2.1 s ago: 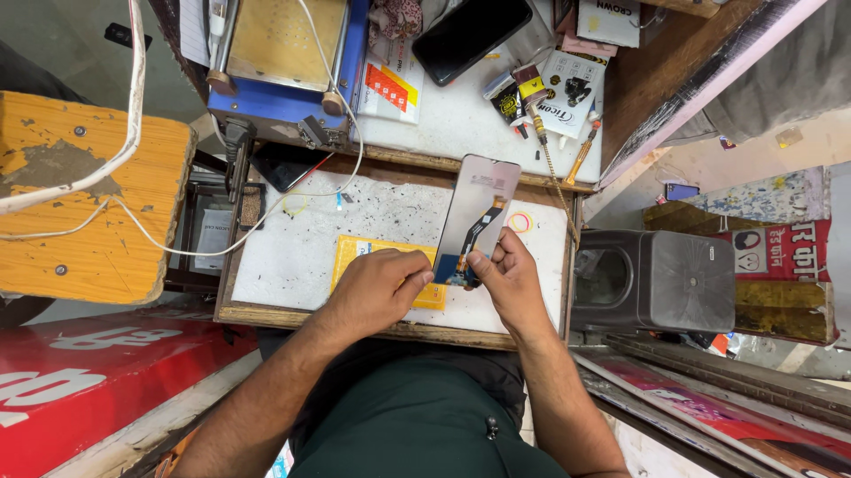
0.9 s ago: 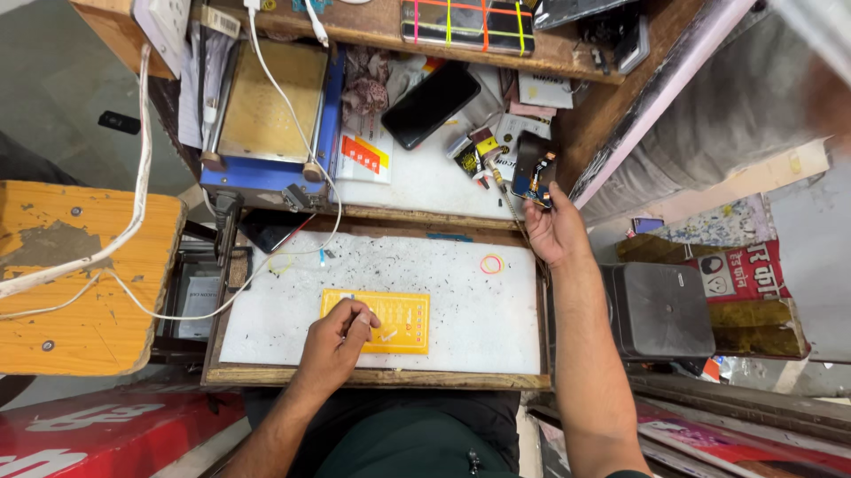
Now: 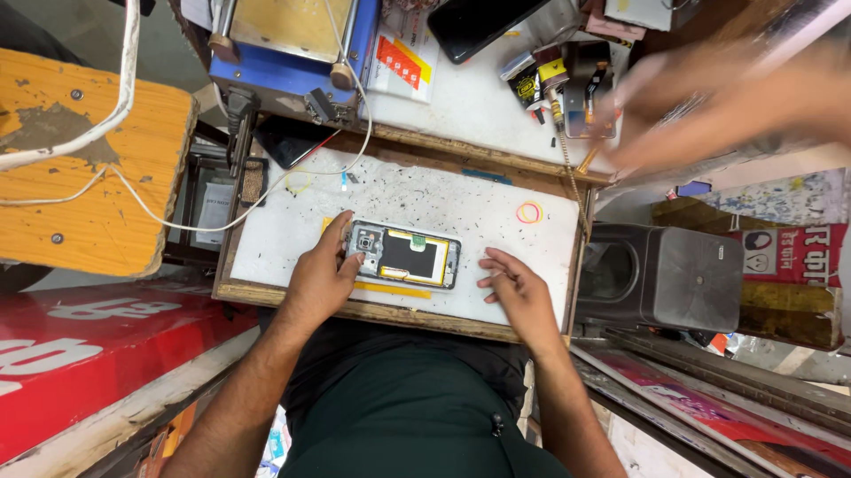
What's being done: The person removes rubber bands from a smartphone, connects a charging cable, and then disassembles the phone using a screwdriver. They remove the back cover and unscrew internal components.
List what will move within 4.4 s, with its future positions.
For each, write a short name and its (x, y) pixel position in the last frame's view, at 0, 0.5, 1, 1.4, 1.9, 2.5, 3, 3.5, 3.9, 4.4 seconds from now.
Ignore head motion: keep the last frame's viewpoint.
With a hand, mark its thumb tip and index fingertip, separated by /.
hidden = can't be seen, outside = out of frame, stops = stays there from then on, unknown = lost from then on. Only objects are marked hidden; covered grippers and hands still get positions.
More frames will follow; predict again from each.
yellow padded envelope: (379, 276) (379, 276) (379, 276) (301, 230) (359, 213) (316, 183) (306, 196) stops
open smartphone body with exposed battery: (403, 256) (400, 254) (453, 252) (448, 253) (428, 258) stops
red screwdriver with white cap: hidden hidden hidden hidden hidden hidden (557, 250) (557, 250) (557, 250) (450, 302)
left hand: (362, 258)/(347, 211) (342, 246)/(330, 201) (338, 252)/(334, 207) (265, 241)/(245, 234) (307, 198)/(295, 189) (347, 224)/(339, 212) (393, 221)/(390, 206) (377, 229)/(374, 218) (372, 228)/(370, 221) (430, 308)/(448, 274)
right hand: (493, 271)/(488, 245) (420, 290)/(407, 229) (472, 287)/(471, 229) (462, 286)/(461, 234) (434, 294)/(432, 240) (502, 274)/(502, 258) (496, 253)/(496, 236) (542, 272)/(541, 256) (535, 283)/(530, 262) (443, 315)/(457, 285)

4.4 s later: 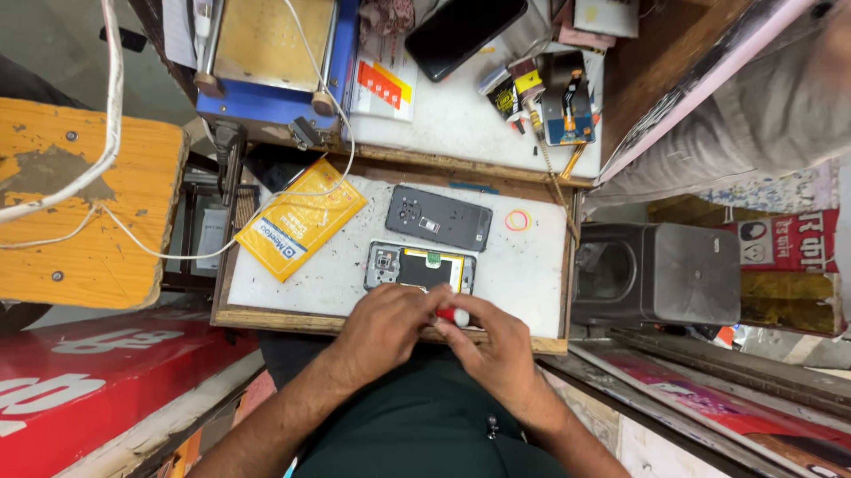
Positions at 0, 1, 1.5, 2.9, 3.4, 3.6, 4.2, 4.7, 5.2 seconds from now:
red screwdriver with white cap: (448, 313) (432, 182) (426, 182) (415, 192) (418, 199) (422, 203) (430, 249) (440, 254) hidden
left hand: (428, 321)/(444, 286) (451, 192)/(432, 139) (447, 191)/(425, 138) (436, 197)/(410, 152) (438, 207)/(413, 159) (442, 214)/(417, 166) (448, 259)/(432, 224) (461, 265)/(445, 227) (466, 272)/(475, 245)
right hand: (442, 327)/(453, 297) outside (484, 270)/(483, 259) (456, 234)/(464, 224) (455, 235)/(459, 227) (455, 236)/(460, 229) (473, 295)/(486, 246) (458, 316)/(479, 251) (454, 305)/(476, 246)

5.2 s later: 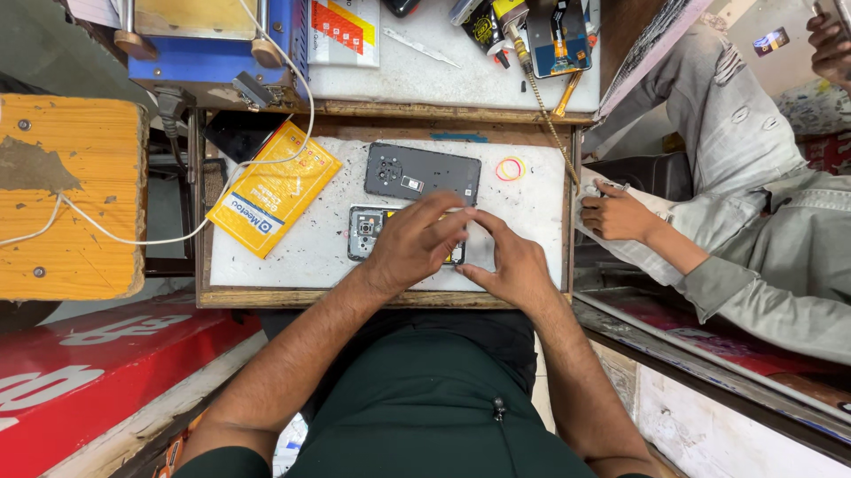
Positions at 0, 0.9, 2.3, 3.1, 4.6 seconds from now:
red screwdriver with white cap: hidden hidden hidden (337, 220) (436, 269)
left hand: (466, 237)/(468, 205) (470, 214)/(491, 187) (453, 212)/(473, 187) (352, 229)/(324, 195) (442, 276)/(431, 254)
right hand: (461, 274)/(478, 210) (460, 258)/(462, 229) (476, 208)/(476, 193) (458, 183)/(463, 178) (452, 270)/(456, 256)

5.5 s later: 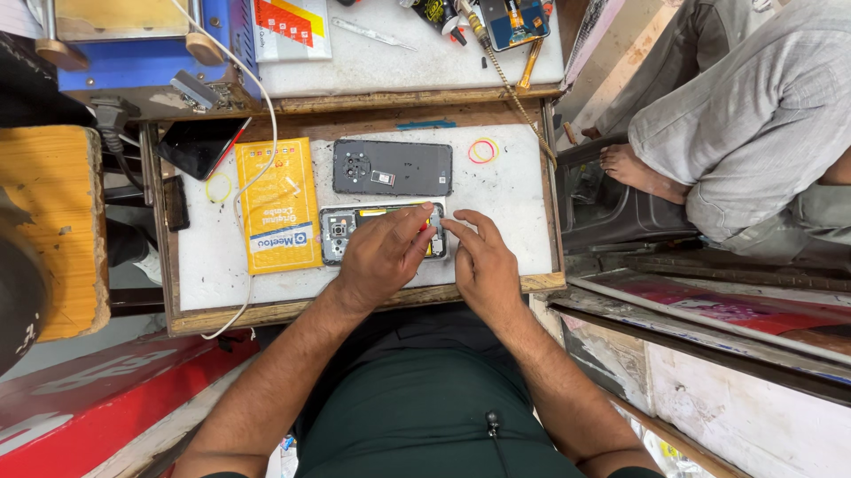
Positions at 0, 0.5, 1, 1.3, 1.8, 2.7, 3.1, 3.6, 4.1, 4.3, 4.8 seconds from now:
dark grey phone back cover: (392, 167) (392, 167) (392, 167) (392, 167) (392, 167) (392, 167) (392, 167) (399, 169) (380, 168) (371, 172) (371, 170)
red screwdriver with white cap: (424, 224) (398, 196) (403, 200) hidden hidden hidden (302, 199) (370, 161) (346, 167) (333, 172) (344, 151)
left hand: (434, 232)/(426, 206) (422, 203)/(391, 167) (430, 207)/(399, 170) (451, 249)/(466, 222) (454, 241)/(477, 215) (455, 244)/(493, 220) (307, 205)/(303, 180) (378, 193)/(384, 131) (357, 203)/(355, 136) (345, 208)/(344, 145) (363, 157)/(340, 131)
right hand: (468, 248)/(447, 219) (472, 244)/(452, 217) (474, 246)/(453, 218) (471, 248)/(454, 228) (461, 252)/(458, 226) (449, 262)/(459, 230) (436, 262)/(447, 212) (442, 261)/(453, 213) (438, 265)/(451, 216) (438, 263)/(451, 214) (434, 268)/(435, 201)

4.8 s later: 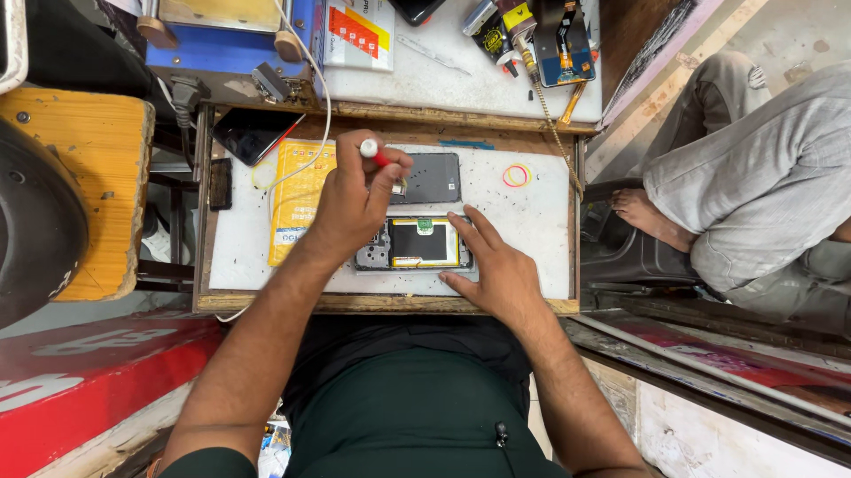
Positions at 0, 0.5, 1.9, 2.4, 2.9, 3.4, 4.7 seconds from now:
open smartphone body with exposed battery: (414, 243) (424, 245) (443, 239) stops
red screwdriver with white cap: (380, 157) (387, 153) (366, 224) (393, 256) (380, 251) (396, 245) hidden
left hand: (397, 164)/(379, 137) (407, 157)/(383, 100) (393, 232)/(354, 190) (420, 263)/(391, 234) (406, 258)/(369, 223) (414, 255)/(393, 218) (396, 241)/(381, 217)
right hand: (445, 280)/(456, 216) (452, 282)/(468, 221) (417, 261)/(421, 251) (418, 265)/(426, 255) (415, 267)/(421, 256) (416, 258)/(422, 249) outside

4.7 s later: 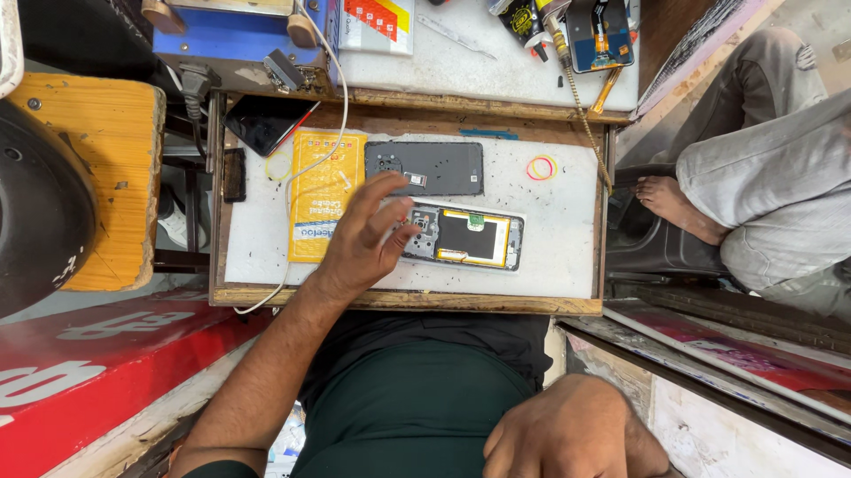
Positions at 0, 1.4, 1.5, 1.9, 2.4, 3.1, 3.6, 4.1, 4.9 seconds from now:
red screwdriver with white cap: hidden (408, 210) (405, 212) (404, 210) (404, 208) (402, 215) (408, 221) (381, 179) (380, 208)
left hand: (411, 232)/(397, 210) (414, 217)/(421, 180) (402, 212)/(428, 179) (416, 211)/(427, 183) (409, 209)/(421, 180) (421, 228)/(397, 183) (426, 228)/(398, 191) (401, 187)/(368, 145) (397, 210)/(369, 172)
right hand: outside/(577, 477) (460, 167)/(460, 156) (453, 161)/(454, 152) (452, 158)/(452, 154) (460, 222)/(464, 218) (442, 237)/(449, 228) (440, 236)/(447, 228) (437, 254)/(437, 225) (439, 264)/(434, 233)

